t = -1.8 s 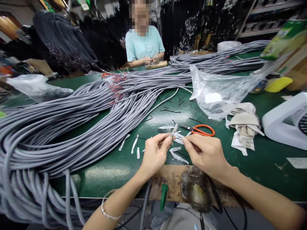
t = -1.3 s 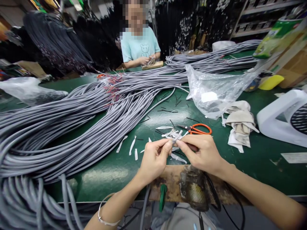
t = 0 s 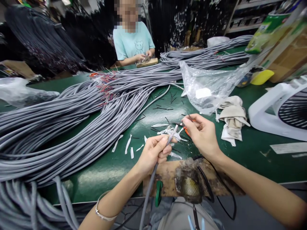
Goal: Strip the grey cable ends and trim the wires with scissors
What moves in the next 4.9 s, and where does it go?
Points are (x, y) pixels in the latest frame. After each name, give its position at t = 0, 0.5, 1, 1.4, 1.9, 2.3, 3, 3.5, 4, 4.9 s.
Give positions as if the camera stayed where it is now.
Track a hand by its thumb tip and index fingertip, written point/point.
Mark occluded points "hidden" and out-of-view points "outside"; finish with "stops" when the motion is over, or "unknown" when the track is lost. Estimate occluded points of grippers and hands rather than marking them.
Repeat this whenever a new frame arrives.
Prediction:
grey cable: (166, 146) (160, 144) (162, 147) (161, 147) (165, 147) (163, 146) (169, 141) (168, 139) (159, 144) (165, 145)
thin black stick: (187, 118) (186, 122) (184, 127) (184, 130) (177, 128) (182, 126) (192, 120) (182, 137) (186, 136) (194, 135)
left hand: (170, 137)/(175, 142) (169, 136)/(171, 138) (175, 141)/(172, 149) (173, 137)/(172, 146) (167, 136)/(166, 142) (162, 133)/(164, 140) (176, 140)/(170, 139) (169, 139)/(171, 141) (165, 141)/(168, 130) (168, 144)/(169, 137)
right hand: (182, 122)/(181, 127) (175, 134)/(179, 145) (178, 130)/(176, 129) (176, 131)/(176, 133) (172, 132)/(172, 134) (172, 133)/(171, 134) (182, 124)/(182, 128) (177, 136)/(170, 135) (181, 131)/(177, 133) (175, 135)/(172, 139)

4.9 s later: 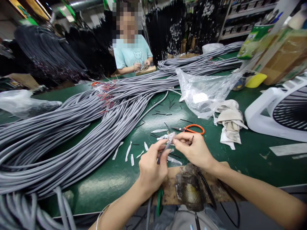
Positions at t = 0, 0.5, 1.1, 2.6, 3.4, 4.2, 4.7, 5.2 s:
grey cable: (164, 151) (165, 153) (149, 152) (158, 155) (153, 153) (168, 166) (174, 163) (157, 154)
thin black stick: (192, 139) (194, 132) (178, 142) (187, 154) hidden (182, 143) (191, 141) hidden
left hand: (167, 150)/(168, 143) (167, 147)/(158, 152) (157, 139)/(161, 130) (169, 150)/(171, 160) (161, 145)/(162, 154) (174, 164)/(180, 167) (176, 166)/(187, 166) (157, 155)/(158, 145)
right hand: (173, 141)/(171, 145) (168, 146)/(168, 144) (167, 146)/(167, 148) (173, 146)/(169, 150) (171, 145)/(176, 157) (172, 152)/(180, 160) (184, 134)/(188, 144) (179, 146)/(180, 144)

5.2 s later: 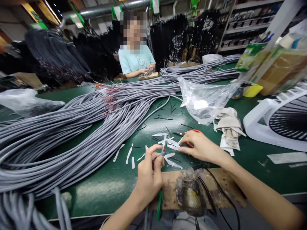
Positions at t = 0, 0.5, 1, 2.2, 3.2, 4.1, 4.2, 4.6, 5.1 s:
grey cable: (159, 157) (148, 162) (155, 158) (159, 150) (160, 165) (152, 161) (153, 162) (140, 189) hidden
orange-handled scissors: (190, 135) (189, 132) (183, 155) (188, 144) (187, 145) (177, 158) (178, 159) (192, 138) (196, 136)
left hand: (159, 158)/(161, 148) (152, 149)/(160, 153) (159, 160)/(171, 165) (168, 145)/(169, 145) (168, 152)/(165, 150) (155, 159)/(164, 167) (156, 158)/(164, 167) (150, 178)/(150, 175) outside
right hand: (180, 150)/(182, 149) (187, 138)/(189, 140) (173, 159)/(181, 156) (174, 149)/(181, 146) (172, 149)/(181, 146) (173, 158)/(175, 160) (173, 157)/(177, 161) (193, 137)/(197, 139) (186, 154)/(186, 158)

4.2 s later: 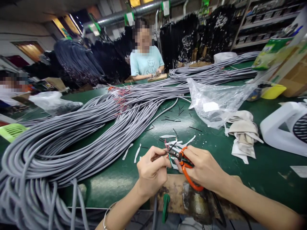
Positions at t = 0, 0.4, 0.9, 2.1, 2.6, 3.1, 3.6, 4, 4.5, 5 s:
grey cable: (159, 163) (146, 189) hidden hidden hidden hidden hidden hidden hidden hidden
grey cable: hidden hidden hidden outside (164, 199) (175, 164) (178, 165) (172, 168) (175, 164) (165, 162)
orange-handled scissors: (185, 162) (200, 141) (204, 140) stops
thin black stick: hidden hidden hidden (188, 158) (191, 150) (201, 140) (189, 140) (193, 148) (199, 148) hidden
left hand: (162, 159)/(171, 169) (156, 179)/(156, 176) outside outside (180, 165)/(171, 163) (182, 165)/(185, 161) (185, 164)/(179, 148) (177, 165)/(178, 162) (178, 160)/(182, 157) (172, 158)/(173, 150)
right hand: (180, 160)/(183, 164) (201, 141)/(205, 143) (193, 157)/(194, 161) (182, 158)/(181, 157) (186, 151)/(188, 155) (184, 142)/(184, 145) (183, 145)/(182, 146) (178, 154)/(177, 156) (181, 150)/(181, 152) (181, 155)/(178, 159)

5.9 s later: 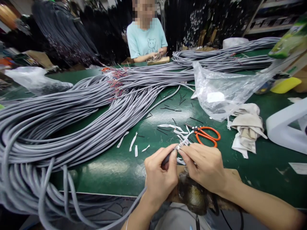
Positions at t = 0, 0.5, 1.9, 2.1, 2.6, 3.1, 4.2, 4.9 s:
grey cable: (166, 160) (159, 151) (160, 157) (161, 158) (159, 155) (165, 157) (167, 154) (170, 155)
left hand: (175, 154)/(179, 147) (166, 147)/(168, 142) (167, 150)/(171, 150) (169, 153)/(173, 150) (168, 150)/(168, 145) (172, 152)/(173, 148) (177, 149)/(180, 145) (174, 139)/(175, 149)

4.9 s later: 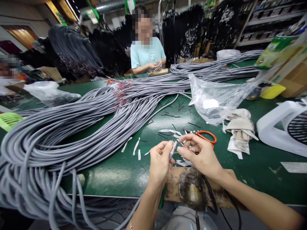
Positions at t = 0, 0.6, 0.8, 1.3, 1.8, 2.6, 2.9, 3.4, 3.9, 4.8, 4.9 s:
grey cable: (170, 155) (172, 154) (169, 160) (174, 156) (168, 158) (169, 155) (176, 154) (170, 167) (167, 161) (169, 164) (168, 164)
thin black stick: (189, 148) hidden hidden hidden (191, 161) (187, 172) (204, 155) (199, 159) (193, 142) hidden hidden
left hand: (173, 141)/(174, 150) (174, 152)/(175, 152) (179, 154)/(178, 152) (175, 152)/(179, 162) (177, 153)/(175, 157) (174, 151)/(174, 140) (178, 151)/(184, 151) (181, 160)/(186, 162) (175, 156)/(180, 159) (174, 157)/(178, 150) (174, 158)/(178, 151)
right hand: (177, 151)/(178, 146) (179, 149)/(179, 153) (179, 148)/(181, 153) (184, 145)/(180, 140) (181, 150)/(179, 155) (181, 159)/(178, 162) (186, 146)/(186, 150) (182, 157)/(191, 165) (185, 145)/(183, 142) (185, 148)/(184, 150) (184, 147)/(183, 151)

